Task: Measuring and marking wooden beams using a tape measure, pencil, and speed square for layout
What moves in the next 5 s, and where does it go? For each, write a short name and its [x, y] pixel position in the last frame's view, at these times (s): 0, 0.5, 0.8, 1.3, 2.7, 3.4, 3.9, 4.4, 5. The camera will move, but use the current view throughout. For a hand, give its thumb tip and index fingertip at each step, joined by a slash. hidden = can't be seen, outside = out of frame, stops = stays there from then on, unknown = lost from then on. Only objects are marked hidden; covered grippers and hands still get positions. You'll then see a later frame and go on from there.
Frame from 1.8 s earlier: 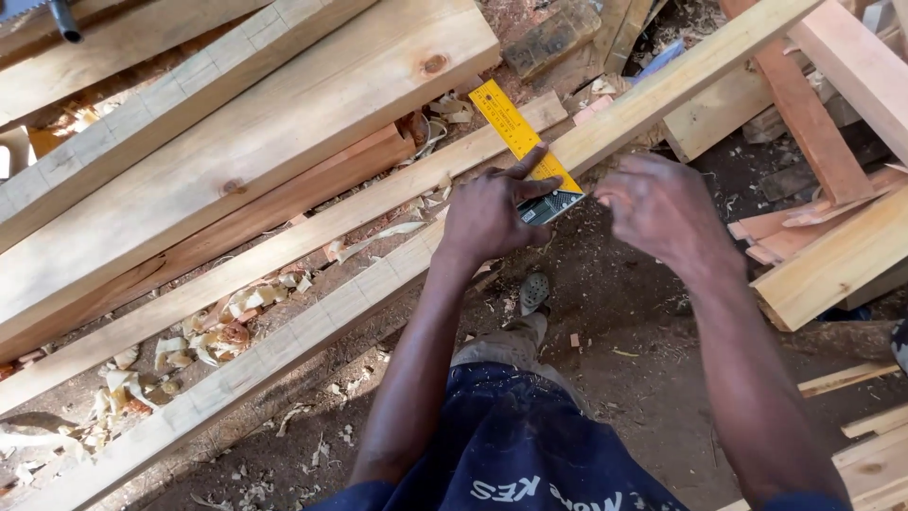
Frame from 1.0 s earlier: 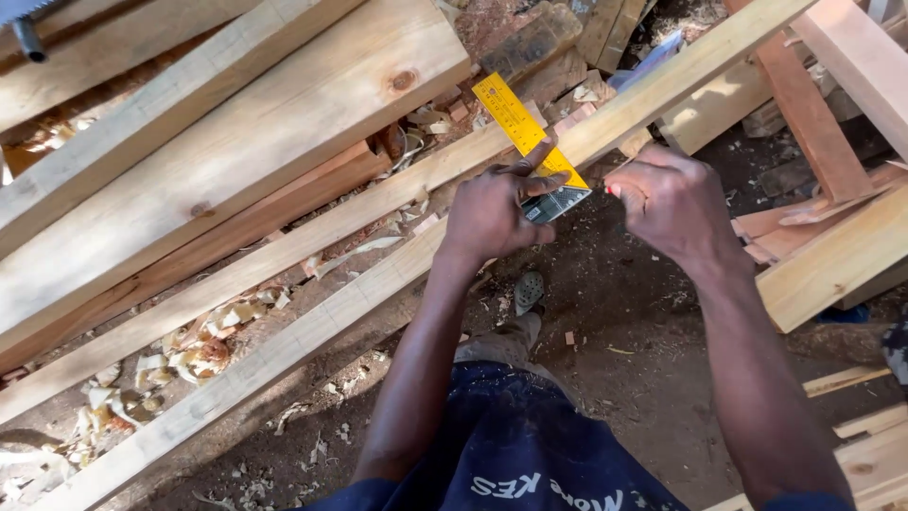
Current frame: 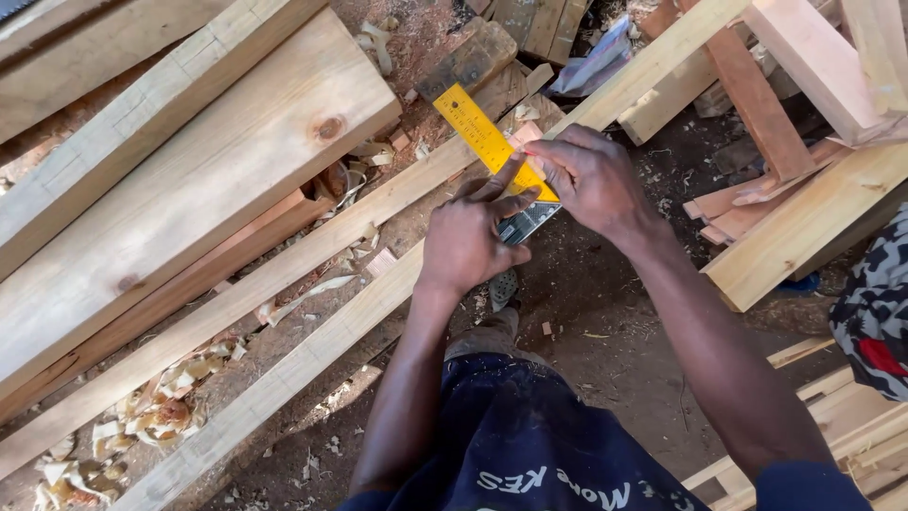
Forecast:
yellow try square with dark handle: [495, 150] [493, 140] [508, 132] [524, 117] [564, 92] [602, 73] [634, 47] [636, 44] [677, 14]
red pencil: [522, 150] [567, 199] [578, 135] [550, 124] [643, 144] [632, 82] [678, 48] [716, 78] [696, 13]
left hand: [529, 252]/[538, 199] [528, 247]/[539, 188] [541, 234]/[551, 181] [552, 217]/[567, 168] [590, 187]/[595, 143] [618, 172]/[635, 119] [649, 146]/[669, 93] [652, 143]/[666, 91] [695, 120]/[706, 67]
right hand: [543, 159]/[530, 150] [580, 203]/[571, 207] [585, 144]/[577, 139] [567, 132]/[554, 125] [662, 147]/[648, 151] [652, 91]/[639, 91] [688, 51]/[674, 45] [729, 83]/[719, 77] [709, 21]/[699, 12]

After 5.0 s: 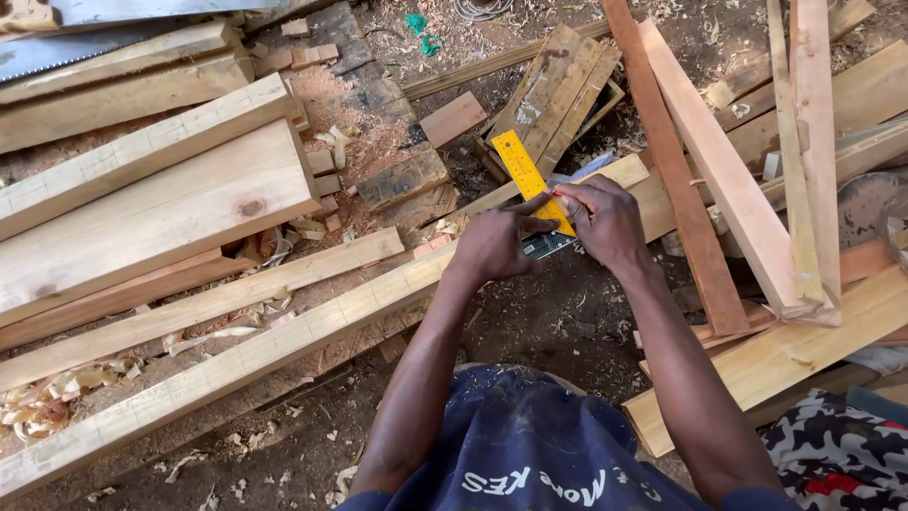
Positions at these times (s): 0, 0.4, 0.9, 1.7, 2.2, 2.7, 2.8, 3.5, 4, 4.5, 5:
yellow try square with dark handle: [532, 189] [536, 188] [556, 179] [578, 170] [590, 168] [453, 220] [423, 232] [173, 328] [195, 321] [194, 316] [188, 320]
red pencil: [555, 190] [570, 214] [604, 186] [644, 184] [644, 222] [619, 252] [604, 282] [579, 264] [618, 188] [612, 183] [595, 196]
long pale wooden beam with pencil marks: [301, 334] [301, 334] [301, 334] [301, 334] [301, 334] [286, 338] [283, 339] [256, 348] stops
left hand: [535, 273]/[555, 233] [538, 271]/[558, 232] [570, 255]/[585, 209] [584, 243]/[601, 211] [593, 240]/[613, 206] unknown
right hand: [563, 199]/[558, 189] [579, 218]/[569, 215] [608, 189]/[603, 178] [652, 190]/[641, 184] [650, 215]/[643, 214] [631, 269]/[630, 270] [608, 268]/[609, 265] [586, 266]/[587, 265] [620, 183]/[612, 190] [614, 179]/[607, 185] [595, 192]/[592, 197]

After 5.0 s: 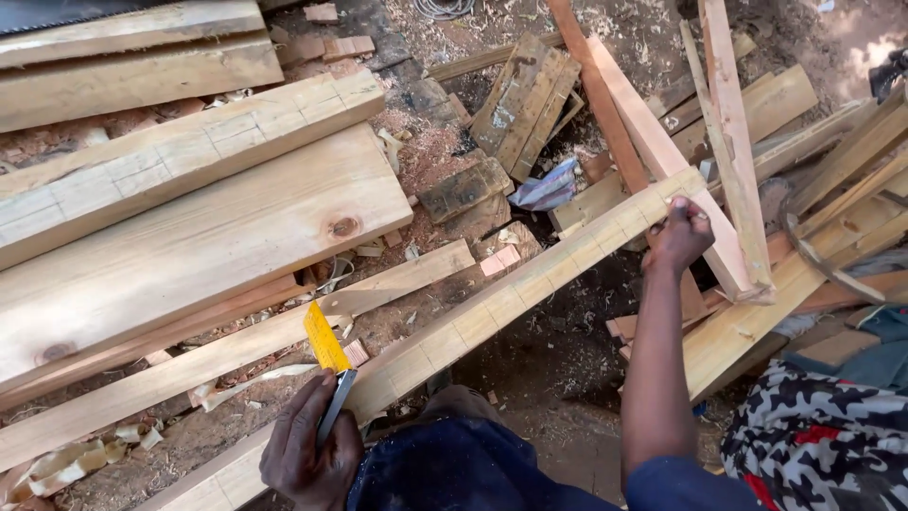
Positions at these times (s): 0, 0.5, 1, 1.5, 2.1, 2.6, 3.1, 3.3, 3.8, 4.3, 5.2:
yellow try square with dark handle: [336, 362] [337, 362] [339, 369] [337, 371] [332, 385] [320, 403] [288, 423] [236, 456] outside outside outside
red pencil: [680, 202] [660, 220] [651, 226] [620, 251] [592, 278] [556, 299] [547, 305] [548, 307] [519, 324] [509, 332] [455, 371]
left hand: [322, 399]/[330, 380] [323, 403]/[332, 386] [327, 410]/[336, 388] [334, 412]/[336, 393] [328, 427]/[331, 403] [308, 444]/[319, 423] [276, 466]/[287, 444] [230, 506]/[232, 484] outside outside outside
right hand: [679, 197]/[678, 202] [659, 216]/[653, 221] [644, 220]/[638, 222] [614, 245]/[612, 249] [585, 264]/[578, 268] [553, 290]/[548, 291] [542, 298]/[539, 298] [541, 298]/[539, 296] [514, 317]/[513, 313] [499, 325]/[498, 322] [452, 360]/[450, 360]

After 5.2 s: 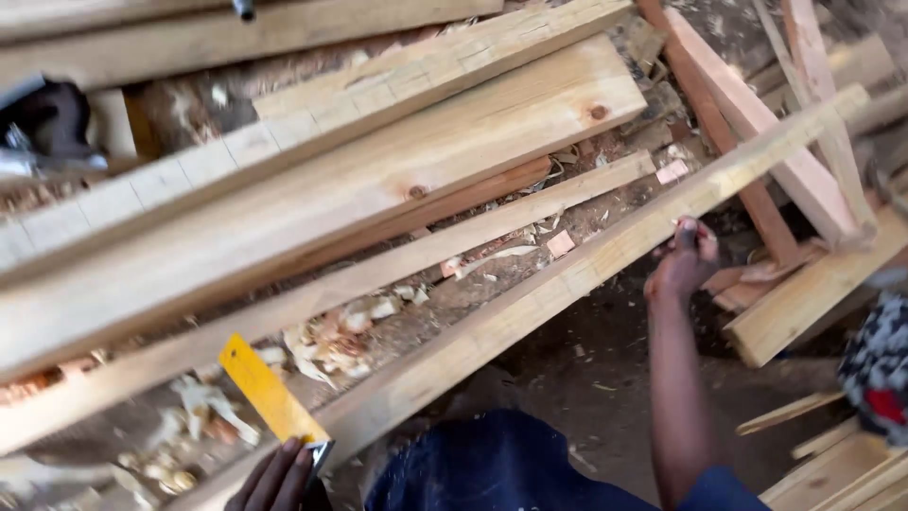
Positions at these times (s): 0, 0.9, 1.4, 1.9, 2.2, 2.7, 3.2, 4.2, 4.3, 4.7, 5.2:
yellow try square with dark handle: [288, 414] [219, 414] [227, 412] [261, 408] [274, 407] [294, 403] [297, 403] [290, 333] stops
red pencil: [691, 229] [681, 231] [637, 263] [626, 273] [610, 285] [585, 301] [581, 306] [528, 343] [529, 341] [532, 344] [497, 360]
left hand: [307, 469]/[308, 447] [218, 467]/[205, 442] [216, 470]/[211, 443] [200, 490]/[201, 468] [175, 510]/[187, 499] outside/[197, 502] outside/[209, 500] [407, 446]/[436, 376] [401, 441]/[433, 372] [336, 456]/[373, 367] [340, 458]/[364, 381]
right hand: [688, 220]/[686, 219] [668, 221]/[668, 225] [628, 253]/[630, 252] [614, 261]/[617, 263] [601, 271]/[599, 274] [574, 291]/[578, 290] [566, 296]/[567, 297] [519, 328]/[518, 326] [523, 326]/[521, 326] [527, 329]/[524, 327] [493, 347]/[488, 345]

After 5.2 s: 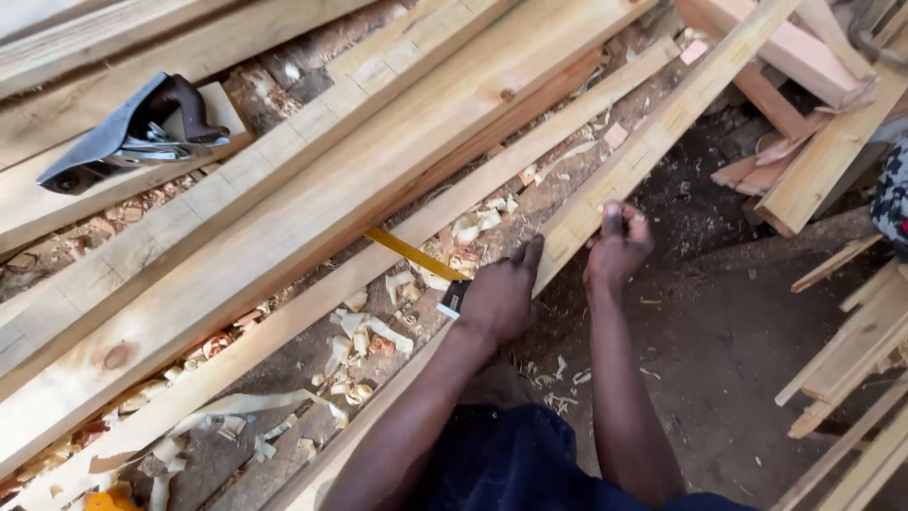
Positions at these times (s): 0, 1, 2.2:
red pencil: [624, 214] [573, 268] [518, 334]
left hand: [534, 305]/[535, 242] [461, 233]/[465, 212] [440, 215]/[451, 198]
right hand: [618, 205]/[613, 205] [563, 260]/[562, 259] [505, 323]/[501, 321]

